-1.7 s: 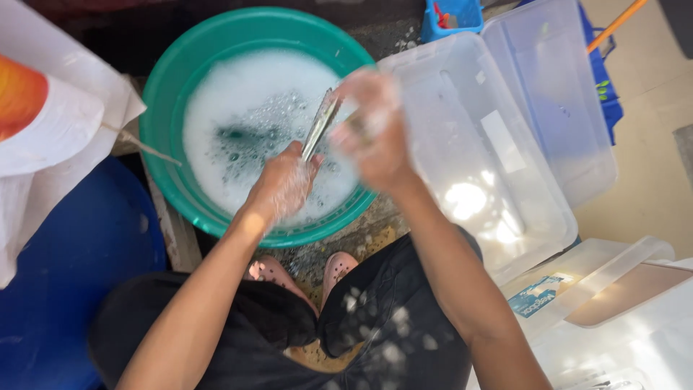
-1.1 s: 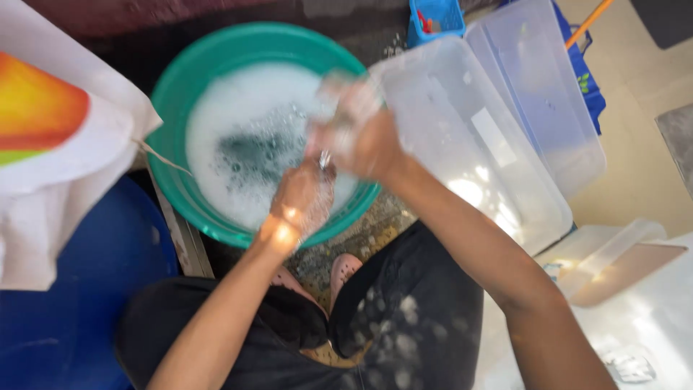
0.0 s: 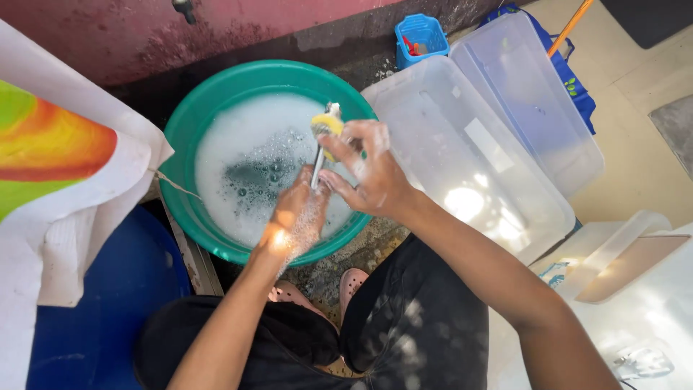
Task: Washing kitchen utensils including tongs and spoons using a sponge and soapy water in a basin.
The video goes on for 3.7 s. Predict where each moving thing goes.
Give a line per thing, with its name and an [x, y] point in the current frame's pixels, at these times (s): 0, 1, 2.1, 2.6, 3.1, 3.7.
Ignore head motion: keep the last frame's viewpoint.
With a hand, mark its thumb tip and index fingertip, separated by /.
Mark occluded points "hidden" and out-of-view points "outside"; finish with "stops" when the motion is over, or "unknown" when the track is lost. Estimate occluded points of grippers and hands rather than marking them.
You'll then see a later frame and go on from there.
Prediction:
yellow sponge: [327, 126] [319, 180] [321, 240] [321, 212] [340, 173] [304, 170]
metal tongs: [322, 155] [333, 165] [269, 152] [272, 150] [308, 138] [326, 140]
left hand: [314, 175]/[324, 184] [320, 196]/[315, 186] [304, 151]/[281, 150] [303, 155]/[304, 166] [313, 170]/[306, 182] [306, 171]/[319, 176]
right hand: [327, 163]/[330, 131] [337, 183]/[324, 163] [327, 244]/[320, 218] [319, 225]/[318, 204] [334, 200]/[335, 177] [330, 168]/[305, 147]

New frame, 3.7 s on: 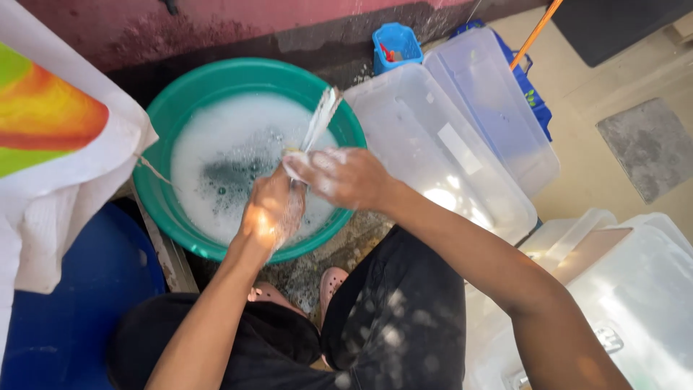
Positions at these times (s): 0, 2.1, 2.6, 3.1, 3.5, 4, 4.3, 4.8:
yellow sponge: [293, 159] hidden hidden hidden [312, 155] [290, 153] [303, 138] [319, 132]
metal tongs: [312, 135] hidden outside hidden hidden hidden hidden hidden
right hand: [318, 159]/[296, 137] [324, 219]/[330, 205] outside [512, 150]/[519, 166] [311, 165]/[312, 150] [290, 161]/[288, 144] [298, 143]/[301, 131] [315, 136]/[317, 123]

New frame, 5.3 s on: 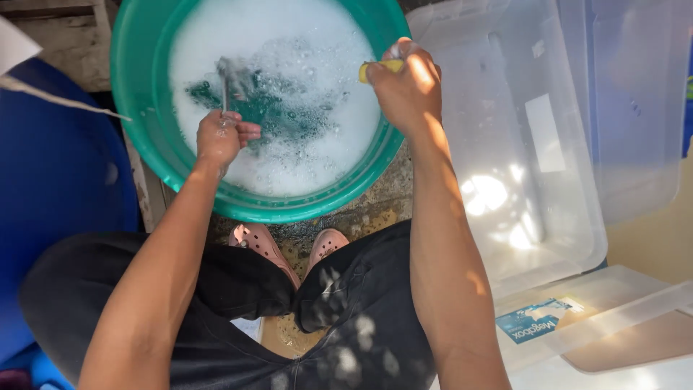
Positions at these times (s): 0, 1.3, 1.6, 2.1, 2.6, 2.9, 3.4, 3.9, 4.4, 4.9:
yellow sponge: [379, 70] [390, 75] [338, 97] [311, 143] [334, 96] [283, 126] [259, 127] [257, 107] [287, 104] [398, 38]
serrated metal tongs: [227, 95] [208, 31] [266, 83] [276, 59] [287, 85] [292, 99] [273, 106] [269, 102] [271, 133] [264, 100]
left hand: [229, 117]/[239, 118] [196, 51]/[183, 52] [238, 97]/[225, 90] [243, 88]/[180, 68] [292, 110]/[287, 127] [295, 128]/[272, 137] [261, 141]/[261, 141] [251, 130]/[251, 103] [260, 147]/[266, 150] [259, 132]/[256, 140]
right hand: [373, 69]/[389, 66] [361, 79]/[383, 38] [299, 103]/[320, 39] [302, 123]/[311, 122] [344, 121]/[342, 77] [321, 114]/[296, 75] [314, 122]/[282, 110] [297, 121]/[253, 98] [310, 130]/[276, 112] [413, 68]/[421, 23]

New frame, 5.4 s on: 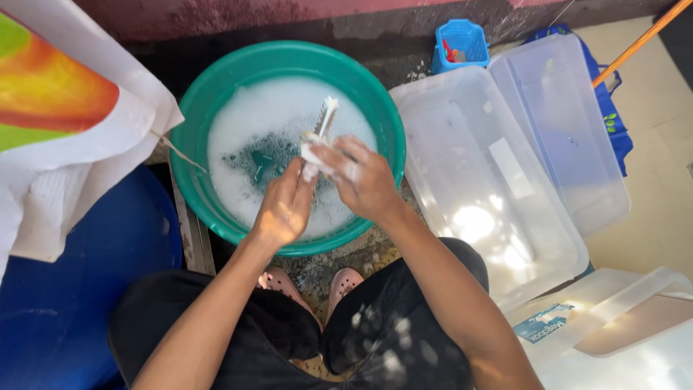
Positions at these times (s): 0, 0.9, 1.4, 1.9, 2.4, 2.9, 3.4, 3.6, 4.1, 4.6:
yellow sponge: [314, 149] [322, 174] [324, 139] [314, 162] [329, 138] [328, 150] [299, 198] [301, 213] [338, 135] [323, 172]
serrated metal tongs: [316, 143] [308, 137] [318, 132] [297, 144] [306, 145] [309, 146] [285, 144] [272, 151] [302, 165] [304, 162]
left hand: [314, 174]/[312, 177] [318, 153]/[310, 164] [317, 158]/[305, 168] [296, 166]/[293, 176] [303, 162]/[306, 178] [298, 167]/[304, 180] [275, 150]/[293, 178] [256, 142]/[286, 174] [306, 201]/[317, 191] [292, 201]/[305, 190]
right hand: [333, 166]/[319, 145] [321, 181]/[316, 171] [326, 159]/[325, 152] [321, 177]/[310, 146] [326, 154]/[320, 134] [332, 155]/[326, 135] [297, 208]/[281, 186] [309, 219]/[289, 205] [340, 142]/[336, 121] [330, 177]/[317, 151]

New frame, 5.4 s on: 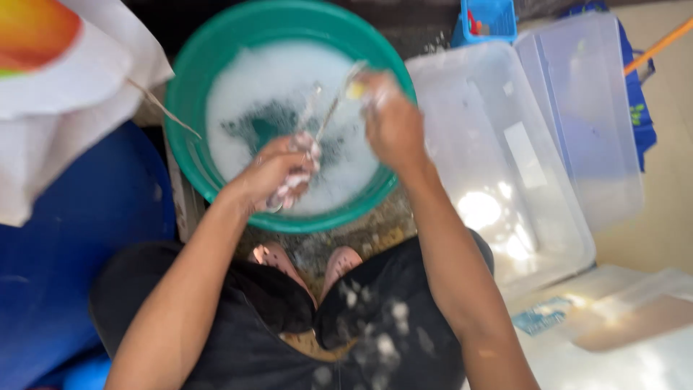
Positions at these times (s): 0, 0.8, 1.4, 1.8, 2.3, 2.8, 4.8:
yellow sponge: [357, 90] [325, 102] [270, 170] [308, 140] [310, 143] [277, 145] hidden
serrated metal tongs: [312, 135] [311, 139] [231, 103] [239, 91] [238, 92] [213, 93] outside
left hand: [310, 163]/[315, 157] [315, 167]/[329, 136] [222, 85]/[248, 104] [265, 80]/[281, 102] [246, 82]/[270, 111] [222, 86]/[249, 109] unknown
right hand: [370, 104]/[359, 79] [332, 116]/[333, 98] [282, 188]/[284, 165] [321, 150]/[316, 121] [313, 153]/[306, 128] [289, 172]/[277, 143] outside

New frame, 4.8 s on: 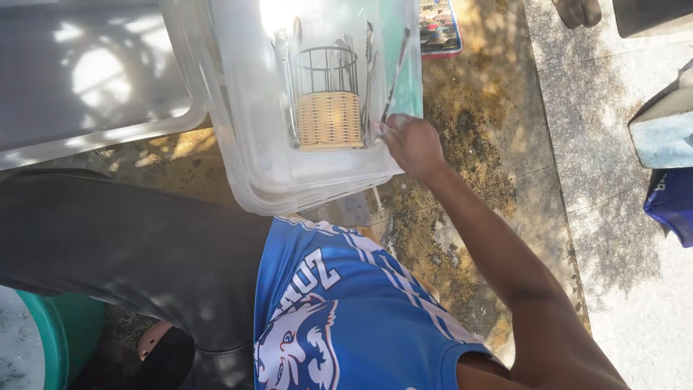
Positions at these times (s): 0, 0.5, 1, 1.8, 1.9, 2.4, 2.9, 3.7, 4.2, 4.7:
serrated metal tongs: [390, 92] [374, 89] hidden hidden hidden hidden hidden hidden hidden hidden
right hand: [376, 128]/[388, 138] outside unknown

